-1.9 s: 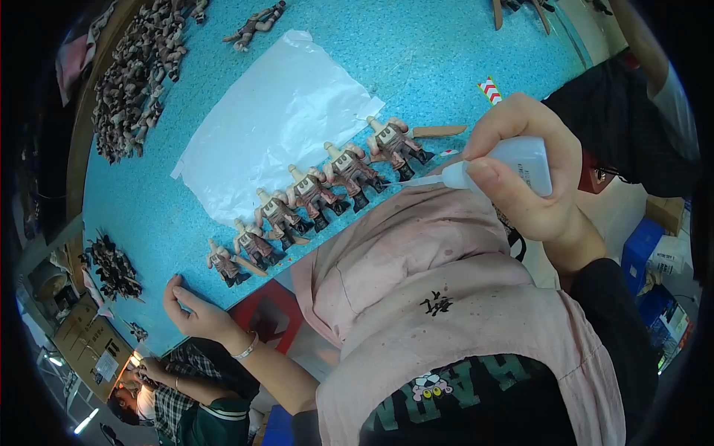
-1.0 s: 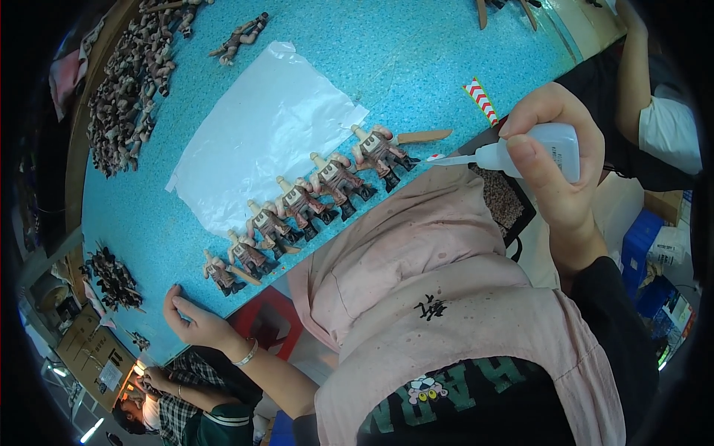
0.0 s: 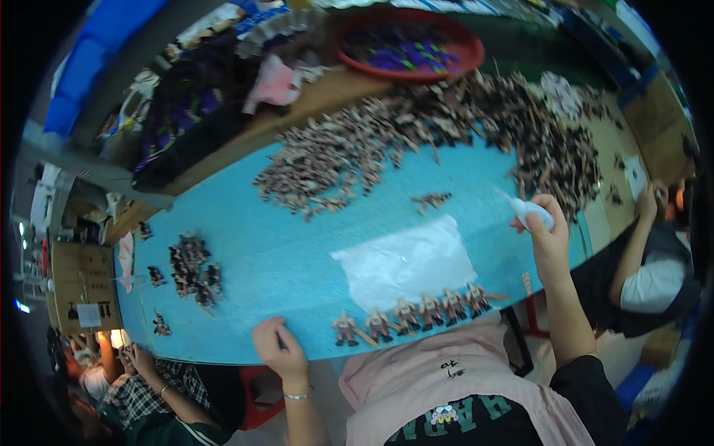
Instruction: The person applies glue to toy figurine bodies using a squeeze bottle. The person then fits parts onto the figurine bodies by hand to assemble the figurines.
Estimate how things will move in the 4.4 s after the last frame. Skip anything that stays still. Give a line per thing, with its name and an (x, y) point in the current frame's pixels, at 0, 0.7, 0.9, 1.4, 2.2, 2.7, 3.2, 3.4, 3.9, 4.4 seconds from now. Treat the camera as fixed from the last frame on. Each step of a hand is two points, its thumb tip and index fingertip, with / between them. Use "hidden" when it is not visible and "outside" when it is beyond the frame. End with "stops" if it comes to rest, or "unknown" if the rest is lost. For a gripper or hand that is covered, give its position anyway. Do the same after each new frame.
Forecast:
white squeeze glue bottle: (533, 214) (333, 67) (317, 79) hidden hidden hidden hidden hidden hidden hidden
figurine body with sword: (345, 329) (345, 329) (345, 329) (345, 329) (345, 329) (329, 333) (325, 339) (326, 338) (330, 337) (308, 332)
small figurine limb part: (431, 202) (431, 202) (431, 202) (437, 203) (403, 257) (342, 316) (325, 345) (327, 344) (333, 344) (304, 325)
left hand: (279, 327)/(281, 322) (292, 327)/(292, 322) (289, 331)/(290, 326) (285, 328)/(287, 322) (340, 345)/(341, 312) (335, 355)/(324, 323) (339, 356)/(324, 330) (340, 357)/(324, 330) (331, 345)/(328, 332) (306, 341)/(297, 327)
right hand: (525, 212)/(528, 205) (335, 81)/(340, 57) (376, 125)/(367, 102) (438, 210)/(431, 200) (409, 261)/(400, 257) (358, 318)/(346, 310) (342, 348)/(332, 337) (343, 347)/(334, 336) (345, 348)/(337, 337) (336, 316)/(331, 284)

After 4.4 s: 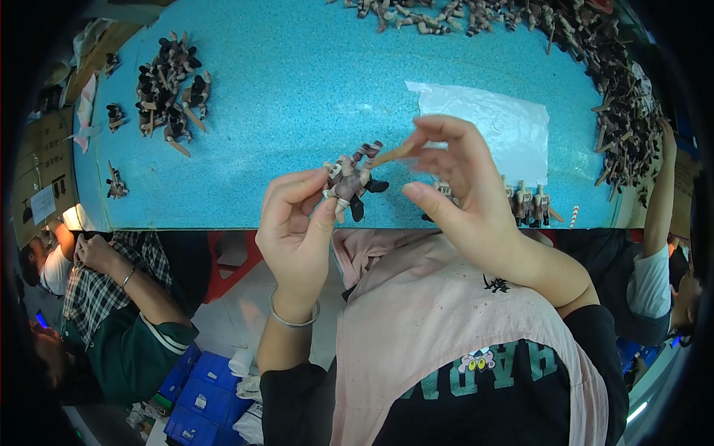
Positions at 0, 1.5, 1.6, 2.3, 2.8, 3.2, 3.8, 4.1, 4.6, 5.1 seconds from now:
figurine body with sword: (353, 190) (392, 212) (392, 211) (386, 205) (369, 203) (326, 167) hidden hidden hidden hidden
figurine body with sword: (443, 195) (443, 195) (443, 195) (443, 195) (443, 195) (443, 195) (445, 201) (435, 199) (408, 193) (410, 193)
small figurine limb part: (348, 178) (406, 221) (407, 220) (405, 209) (386, 209) (337, 174) hidden hidden hidden hidden
small figurine limb part: hidden hidden hidden hidden hidden (491, 38) (509, 128) (508, 123) (414, 205) (416, 203)
left hand: (339, 204)/(328, 179) (405, 253)/(393, 198) (405, 252)/(391, 198) (401, 234)/(384, 200) (381, 233)/(367, 194) (340, 192)/(323, 159) (427, 227)/(446, 173) (416, 225)/(435, 179) (416, 226)/(391, 156) (419, 224)/(400, 165)
right hand: (413, 173)/(421, 122) (405, 235)/(385, 189) (405, 234)/(385, 191) (466, 94)/(452, 75) (458, 18)/(441, 3) (489, 48)/(483, 28) (509, 132)/(506, 121) (510, 126)/(494, 123) (428, 213)/(412, 195) (427, 212)/(413, 194)

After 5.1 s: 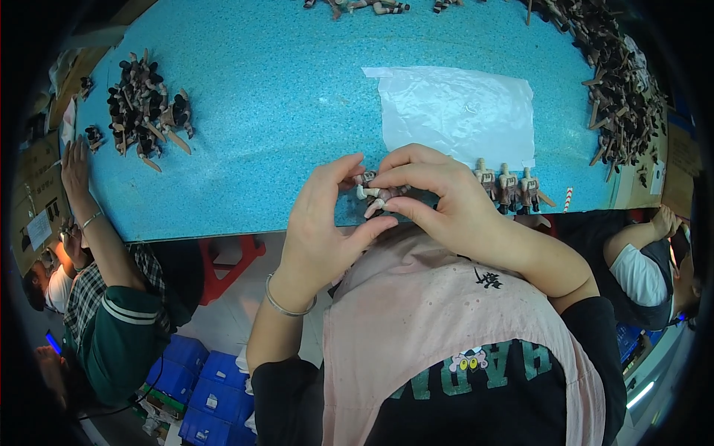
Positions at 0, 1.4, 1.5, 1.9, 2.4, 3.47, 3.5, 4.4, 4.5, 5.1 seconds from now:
figurine body with sword: (370, 187) (379, 221) (383, 222) (370, 198) (368, 204) (270, 161) (245, 156) hidden hidden hidden
figurine body with sword: hidden hidden hidden hidden hidden hidden hidden (455, 188) (453, 189) (386, 185)
small figurine limb part: (382, 197) (366, 217) (373, 221) (372, 208) (380, 215) (296, 162) (272, 156) hidden hidden hidden
small figurine limb part: hidden hidden hidden hidden hidden outside outside (485, 108) (495, 106) (397, 196)
left hand: (388, 219)/(361, 157) (351, 203)/(362, 188) (365, 216)/(370, 196) (379, 228)/(336, 161) (389, 252)/(377, 196) (303, 178)/(279, 150) (281, 168)/(257, 142) (429, 216)/(450, 172) (428, 215)/(448, 171) (389, 216)/(367, 148)
right hand: (394, 206)/(378, 188) (393, 210)/(404, 235) (394, 210)/(407, 232) (382, 228)/(381, 196) (387, 231)/(362, 174) outside outside (482, 110)/(478, 100) (484, 109)/(480, 99) (416, 203)/(395, 184)

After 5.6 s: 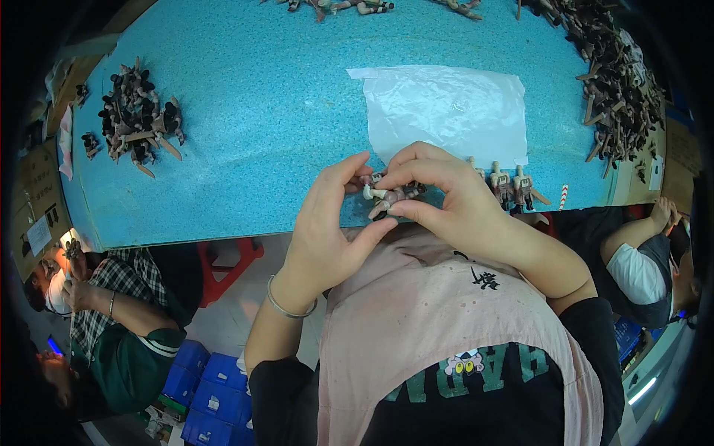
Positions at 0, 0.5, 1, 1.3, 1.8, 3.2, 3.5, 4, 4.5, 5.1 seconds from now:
figurine body with sword: (377, 187) (379, 189) (372, 188) (383, 218) (382, 194) (344, 184) (327, 187) hidden hidden hidden
figurine body with sword: (471, 183) (471, 183) (471, 183) (471, 183) (471, 183) (471, 183) (471, 183) (471, 183) (471, 186) (412, 193)
small figurine limb part: (387, 197) (388, 197) (365, 177) (370, 215) (376, 204) (357, 197) (345, 195) hidden hidden hidden
small figurine limb part: (457, 7) (457, 7) (457, 7) (457, 7) (457, 7) (452, 4) (478, 24) (499, 83) (477, 107) (431, 176)
left hand: (386, 218)/(365, 154) (372, 198)/(366, 170) (344, 206)/(330, 185) (360, 205)/(360, 187) (382, 226)/(350, 161) (363, 235)/(351, 190) (350, 231)/(341, 186) (130, 116)/(109, 109) (460, 217)/(486, 173) (421, 221)/(407, 143)
right hand: (396, 211)/(386, 188) (396, 212)/(392, 190) (399, 184)/(393, 199) (395, 209)/(403, 227) (387, 230)/(391, 193) (456, 12)/outside (482, 18)/(469, 8) (489, 88)/(495, 83) (474, 112)/(468, 98) (441, 178)/(422, 167)

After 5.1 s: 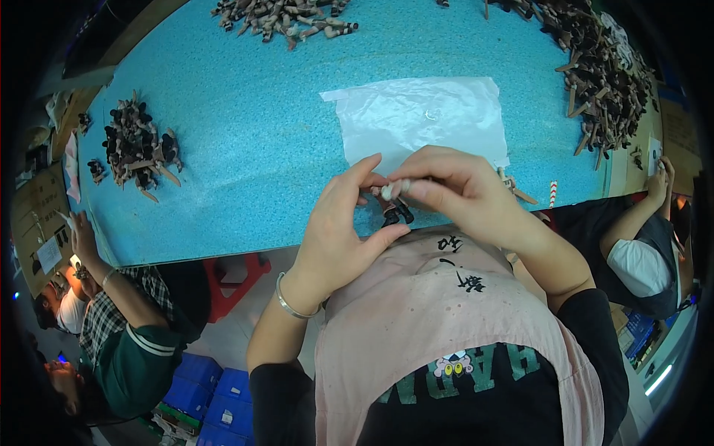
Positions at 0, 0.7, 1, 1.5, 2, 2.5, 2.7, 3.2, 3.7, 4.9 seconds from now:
figurine body with sword: (392, 205) (388, 200) (389, 200) (387, 202) (382, 195) (392, 218) (389, 224) (383, 205) (370, 206) (286, 201)
small figurine limb part: (399, 188) (400, 206) (401, 206) (395, 205) (379, 186) (376, 210) (375, 221) (374, 213) (380, 218) (296, 211)
left hand: (401, 231)/(379, 158) (406, 231)/(386, 169) (408, 230)/(386, 181) (379, 210)/(380, 186) (364, 207)/(357, 188) (352, 228)/(348, 207) (362, 213)/(365, 196) (385, 228)/(341, 162) (388, 255)/(382, 205) (308, 248)/(302, 196)
right hand: (413, 189)/(395, 180) (410, 219)/(396, 201) (409, 220)/(394, 201) (405, 220)/(392, 200) (414, 189)/(418, 140) (403, 199)/(411, 228) (401, 209)/(414, 236) (383, 238)/(394, 209) (386, 233)/(377, 164) (358, 40)/(347, 20)

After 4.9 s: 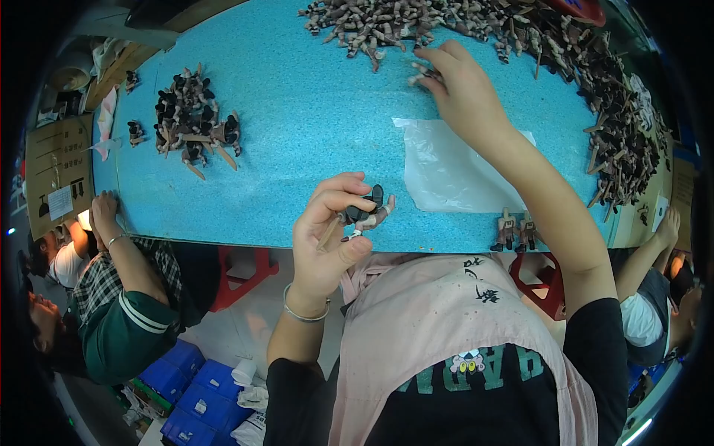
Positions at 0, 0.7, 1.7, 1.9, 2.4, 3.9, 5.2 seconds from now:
figurine body with sword: (361, 209) (235, 71) (265, 73) stops
figurine body with sword: (507, 229) (507, 229) (442, 231) (439, 225) (439, 223) (446, 252) (410, 220)
small figurine limb part: (374, 219) (236, 70) (261, 69) stops
small figurine limb part: (427, 74) (502, 159) (452, 227) (442, 235) (441, 232) (432, 250) (414, 227)
left hand: (373, 253)/(367, 206) (305, 136)/(297, 107) (431, 252)/(432, 197) (432, 251)/(431, 196) (428, 249)/(431, 203) (432, 250)/(434, 232) (419, 254)/(413, 218)
right hand: (429, 77)/(424, 57) (496, 161)/(493, 152) (466, 229)/(453, 214) (449, 247)/(439, 228) (444, 246)/(438, 227) (449, 245)/(450, 255) (451, 209)/(439, 172)

